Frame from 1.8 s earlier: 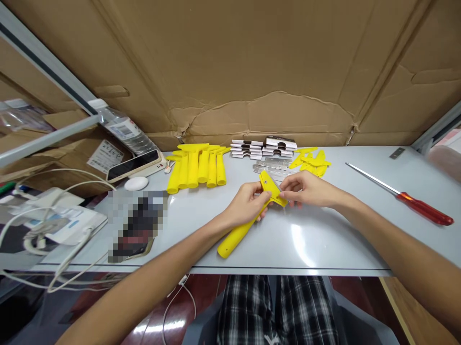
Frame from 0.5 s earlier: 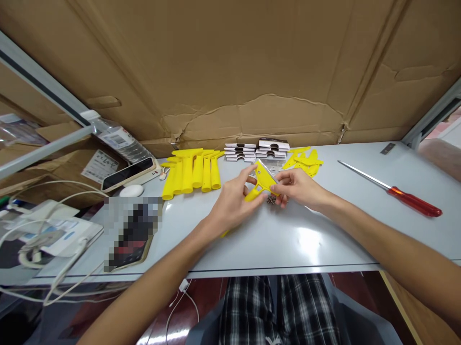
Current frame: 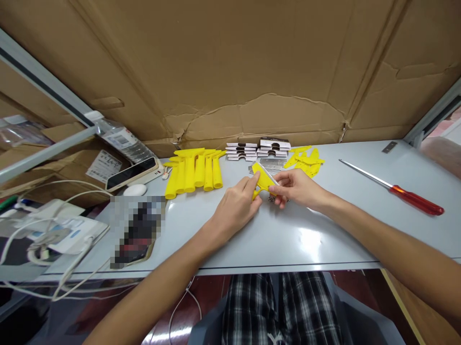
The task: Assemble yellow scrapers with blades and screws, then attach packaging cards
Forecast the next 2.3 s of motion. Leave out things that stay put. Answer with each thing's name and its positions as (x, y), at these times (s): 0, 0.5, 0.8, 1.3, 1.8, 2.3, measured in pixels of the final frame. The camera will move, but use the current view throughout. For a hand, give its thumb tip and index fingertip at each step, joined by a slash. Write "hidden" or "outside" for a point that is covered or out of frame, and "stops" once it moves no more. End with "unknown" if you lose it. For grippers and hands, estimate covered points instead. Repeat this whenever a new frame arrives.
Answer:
yellow scraper: (254, 193) (238, 201) (237, 201) (241, 206) stops
left hand: (256, 195)/(261, 175) (254, 189)/(252, 184) (249, 186)/(239, 184) (254, 194)/(252, 193) stops
right hand: (264, 192)/(268, 191) (280, 170)/(279, 175) (295, 190)/(287, 190) (295, 190)/(289, 192) (287, 194)/(285, 195) (286, 186)/(285, 190)

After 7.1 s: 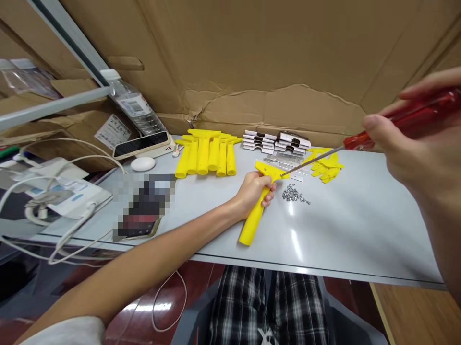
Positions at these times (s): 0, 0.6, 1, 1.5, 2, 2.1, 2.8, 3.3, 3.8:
red-handled screwdriver: (357, 142) (336, 115) (343, 122) (357, 115) (345, 113) (347, 110) (358, 118) (355, 117) (349, 122)
right hand: (354, 119)/(394, 91) (351, 109)/(349, 73) (359, 101)/(361, 81) (363, 109)/(364, 87) (355, 108)/(367, 90) (366, 111)/(372, 89) (365, 115)/(363, 85) (364, 106)/(357, 82) (359, 111)/(353, 87)

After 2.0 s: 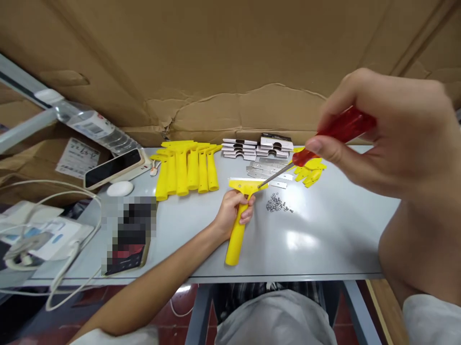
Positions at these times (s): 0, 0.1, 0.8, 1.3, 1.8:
red-handled screwdriver: (304, 155) (303, 158) (310, 177) (307, 176) (303, 178)
right hand: (314, 149)/(323, 133) (323, 157)/(325, 140) (319, 170)/(310, 146) (316, 164)/(304, 142) (311, 168)/(301, 145)

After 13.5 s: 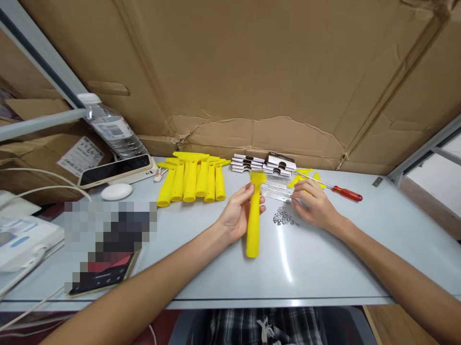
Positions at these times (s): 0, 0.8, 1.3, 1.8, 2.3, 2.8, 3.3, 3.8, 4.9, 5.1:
yellow scraper: (254, 213) (252, 221) (252, 222) (253, 222) (253, 228) (257, 233) (254, 229) (255, 231) (252, 222) (253, 221)
left hand: (258, 186)/(256, 189) (268, 197)/(265, 196) (268, 198)/(265, 197) (270, 198)/(265, 198) (272, 202)/(269, 202) (279, 219)/(275, 206) (272, 211)/(267, 203) (273, 213)/(269, 203) (275, 211)/(254, 179) (277, 202)/(269, 186)
right hand: (296, 201)/(293, 201) (295, 223)/(290, 220) (294, 223)/(290, 223) (294, 221)/(290, 221) (301, 198)/(299, 201) (292, 202)/(290, 205) (272, 196)/(271, 200) (276, 193)/(278, 190) (302, 203)/(298, 205) (301, 204)/(299, 207)

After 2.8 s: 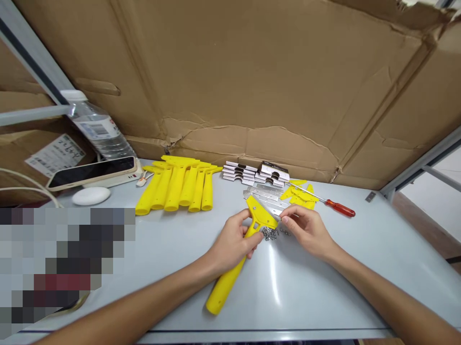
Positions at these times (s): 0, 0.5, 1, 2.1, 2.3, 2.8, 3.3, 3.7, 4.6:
yellow scraper: (242, 251) (239, 246) (240, 248) (238, 237) (239, 237) (238, 234) (244, 226) (245, 230) (245, 225)
left hand: (267, 235)/(265, 220) (259, 226)/(255, 216) (261, 228)/(258, 216) (264, 227)/(244, 189) (265, 217)/(259, 197) (260, 207)/(255, 205) (258, 225)/(269, 216) (259, 230)/(269, 224) (249, 228)/(260, 219)
right hand: (282, 217)/(280, 219) (261, 209)/(260, 213) (265, 206)/(268, 203) (293, 218)/(290, 219) (292, 219)/(290, 221) (292, 221)/(288, 223) stops

